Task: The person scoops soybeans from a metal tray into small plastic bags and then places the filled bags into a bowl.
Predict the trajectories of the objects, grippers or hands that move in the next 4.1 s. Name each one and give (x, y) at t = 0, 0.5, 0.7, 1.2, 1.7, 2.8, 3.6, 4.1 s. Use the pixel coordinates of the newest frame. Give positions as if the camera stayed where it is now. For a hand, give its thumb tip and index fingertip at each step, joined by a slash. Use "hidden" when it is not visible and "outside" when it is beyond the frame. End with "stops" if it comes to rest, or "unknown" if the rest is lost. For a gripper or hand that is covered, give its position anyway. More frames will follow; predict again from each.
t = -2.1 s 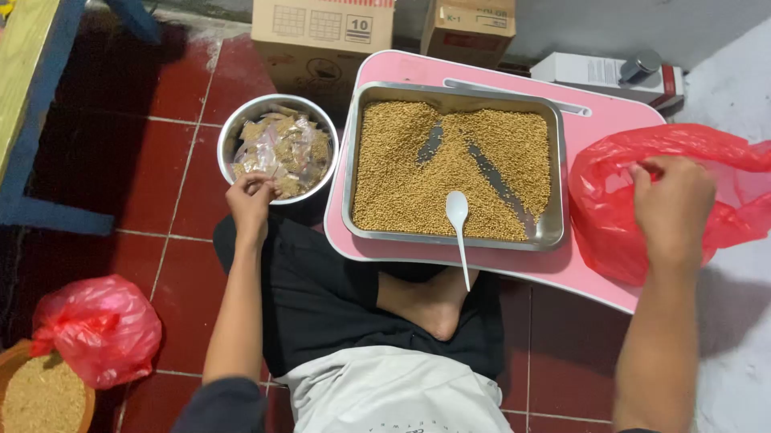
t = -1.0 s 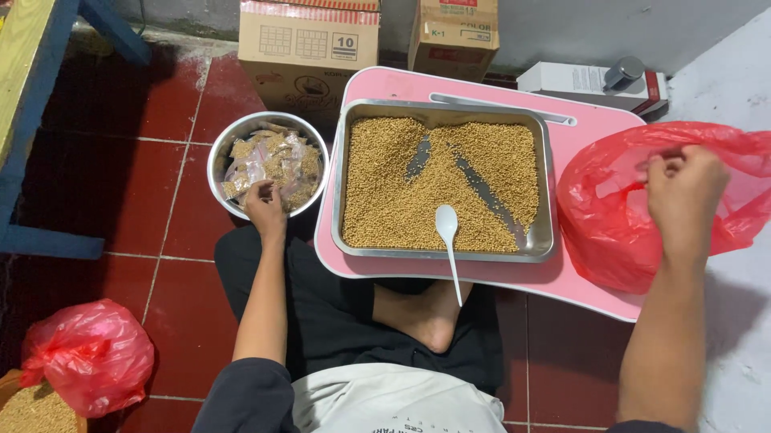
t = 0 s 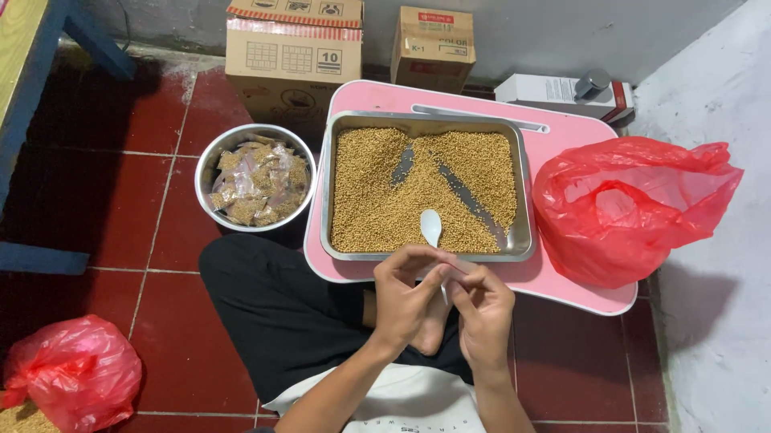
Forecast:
white plastic spoon: (432, 238) (432, 238) (432, 238) (432, 238) (432, 238) (449, 216) (476, 196) (448, 165)
small clear plastic bag: (449, 269) (438, 261) (446, 266) (448, 269) (447, 284) (387, 248) (394, 248) (389, 242)
left hand: (449, 265)/(443, 258) (448, 262)/(442, 242) (459, 278)/(447, 269) (443, 282)/(444, 267) (448, 289)/(460, 268) (393, 256)/(385, 235) (402, 255)/(393, 235) (397, 248)/(386, 229)
right hand: (449, 280)/(457, 287) (448, 279)/(448, 271) (451, 281)/(454, 276) (455, 279)/(455, 281) (458, 282)/(449, 277) (454, 224)/(457, 227) (494, 191)/(492, 205) (461, 167)/(459, 176)

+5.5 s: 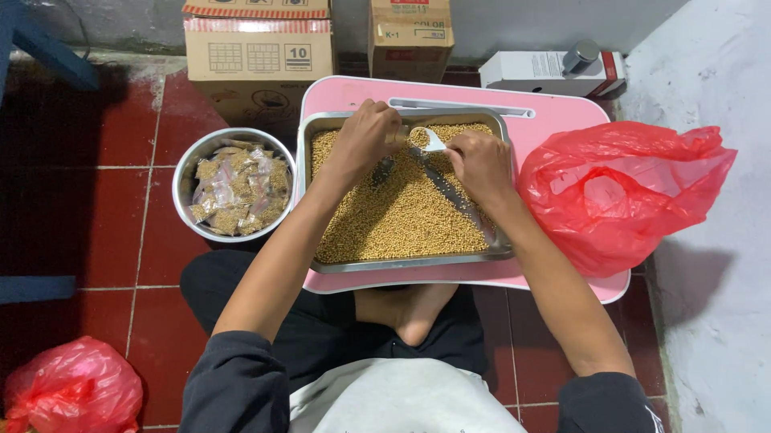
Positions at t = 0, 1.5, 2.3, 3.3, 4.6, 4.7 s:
white plastic spoon: (438, 146) (412, 241) (404, 252) stops
small clear plastic bag: (398, 140) (372, 222) (402, 269) (229, 204) hidden hidden
small clear plastic bag: hidden hidden hidden hidden (471, 235) (447, 244)
left hand: (396, 150)/(396, 128) (389, 235)/(377, 202) (400, 264)/(398, 246) (242, 203)/(241, 201) (398, 306)/(404, 289) (443, 287)/(446, 274)
right hand: (448, 154)/(449, 152) (415, 251)/(425, 234) (400, 262)/(405, 263) (585, 172)/(587, 170) (488, 245)/(515, 222) (466, 255)/(489, 235)

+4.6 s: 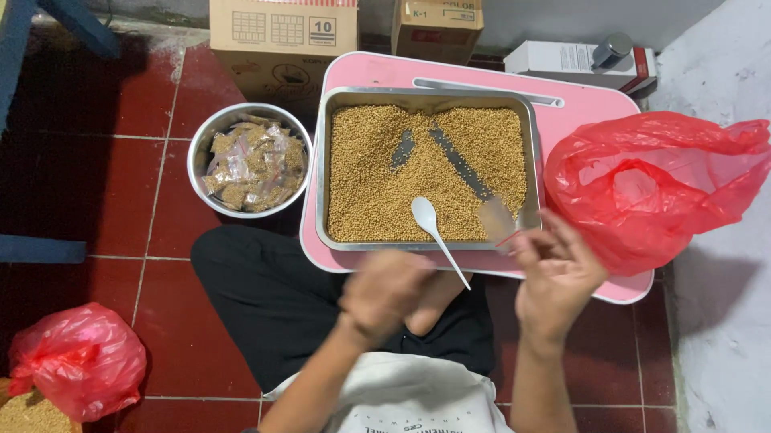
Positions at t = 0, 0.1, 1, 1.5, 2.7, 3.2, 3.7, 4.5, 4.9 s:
white plastic spoon: (435, 233) (435, 233) (435, 233) (435, 233) (462, 114) (434, 109) (419, 126) (421, 158) (452, 165)
small clear plastic bag: (498, 223) (473, 229) (475, 262) (458, 270) (365, 233) (361, 234) (360, 233) (377, 210) (414, 200)
left hand: (416, 292)/(424, 274) (468, 273)/(473, 258) (473, 272)/(478, 257) (458, 274)/(467, 261) (369, 248)/(358, 220) (367, 246)/(355, 221) (366, 244)/(353, 218) (385, 220)/(377, 193) (424, 207)/(414, 181)
right hand: (515, 234)/(545, 211) (492, 242)/(517, 223) (472, 267)/(476, 253) (461, 263)/(462, 265) (475, 106)/(477, 115) (446, 99)/(457, 108) (420, 110)/(427, 120) (426, 151)/(424, 153) (459, 157)/(461, 163)

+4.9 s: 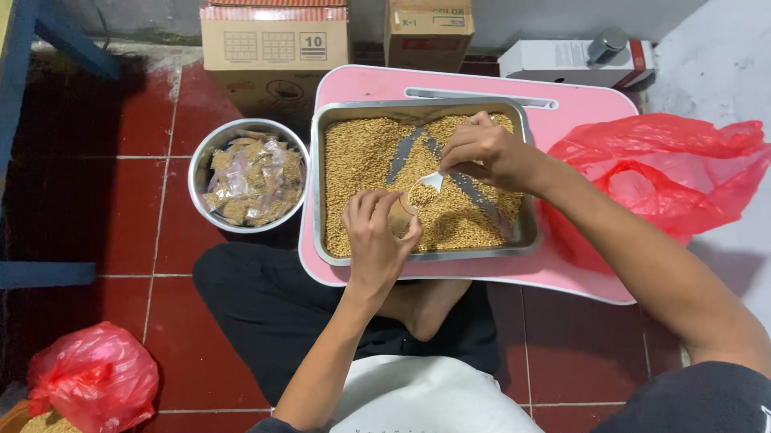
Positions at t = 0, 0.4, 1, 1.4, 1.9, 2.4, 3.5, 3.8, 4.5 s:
white plastic spoon: (437, 179) (453, 185) (465, 195) (467, 201) (469, 208) (438, 240) (453, 233) stops
small clear plastic bag: (402, 214) (419, 220) (439, 220) (435, 235) (390, 215) (417, 240) (420, 282) (429, 294) (432, 303)
left hand: (413, 220)/(401, 195) (427, 225)/(419, 199) (449, 229)/(440, 200) (461, 236)/(444, 207) (414, 223)/(400, 195) (424, 262)/(435, 223) (419, 271)/(418, 258) (428, 282)/(427, 263) (433, 292)/(434, 277)
right hand: (445, 170)/(448, 175) (462, 175)/(464, 178) (477, 176)/(487, 187) (460, 203)/(463, 209) (499, 216)/(490, 220) (429, 234)/(425, 208) (427, 274)/(434, 271) (429, 284)/(439, 282) (433, 288)/(437, 288)

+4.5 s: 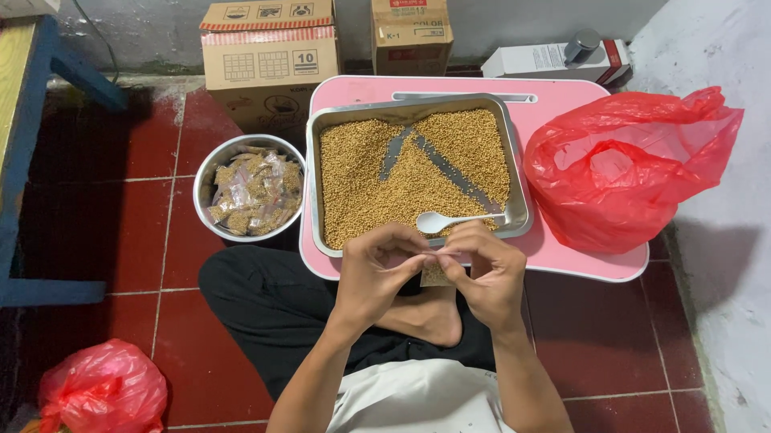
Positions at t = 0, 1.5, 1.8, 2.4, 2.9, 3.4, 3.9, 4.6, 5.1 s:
small clear plastic bag: (435, 268) (232, 201) hidden hidden hidden hidden hidden hidden hidden
small clear plastic bag: hidden hidden hidden (644, 140) (640, 151) (694, 158) (458, 212) (434, 195) (455, 223)
left hand: (434, 258)/(434, 244) (227, 211)/(230, 199) (216, 200)/(222, 201) (221, 204)/(215, 202) (231, 193)/(229, 189) (265, 231)/(281, 237) (454, 226)/(450, 220) (451, 232)/(455, 203) (446, 242)/(456, 218)
right hand: (434, 253)/(438, 255) (586, 137)/(630, 121) (620, 117)/(652, 114) (657, 132)/(659, 122) (660, 139)/(650, 136) (695, 182)/(692, 192) (452, 235)/(465, 222) (456, 215)/(448, 216) (461, 234)/(449, 229)

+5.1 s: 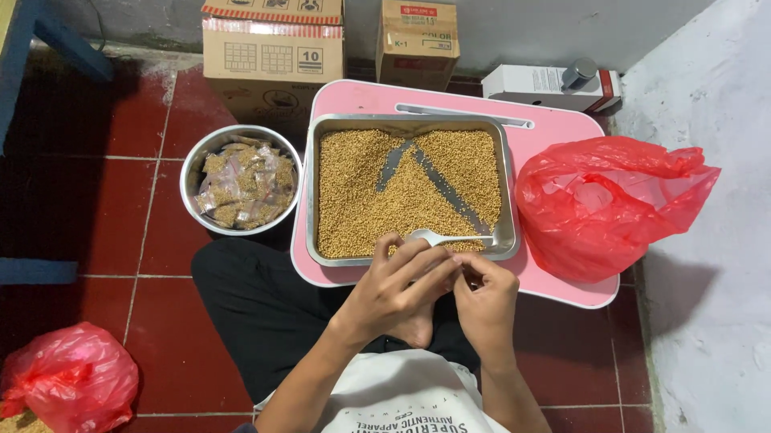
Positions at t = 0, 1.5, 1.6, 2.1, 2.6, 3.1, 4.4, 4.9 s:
white plastic spoon: (445, 238) (445, 238) (445, 238) (443, 241) (424, 148) (399, 156) (390, 183) (378, 194)
small clear plastic bag: (454, 257) (417, 254) (414, 254) (355, 235) (381, 262) (374, 267) (356, 218) (360, 219)
left hand: (445, 277)/(458, 257) (425, 264)/(424, 244) (422, 265)/(423, 246) (360, 242)/(350, 219) (385, 274)/(378, 251) (379, 278)/(372, 259) (364, 227)/(352, 201) (373, 221)/(357, 198)
right hand: (457, 265)/(446, 260) (428, 261)/(427, 253) (426, 259)/(425, 252) (450, 243)/(451, 240) (432, 141)/(439, 146) (413, 149)/(405, 151) (392, 172)/(389, 177) (381, 184)/(383, 188)

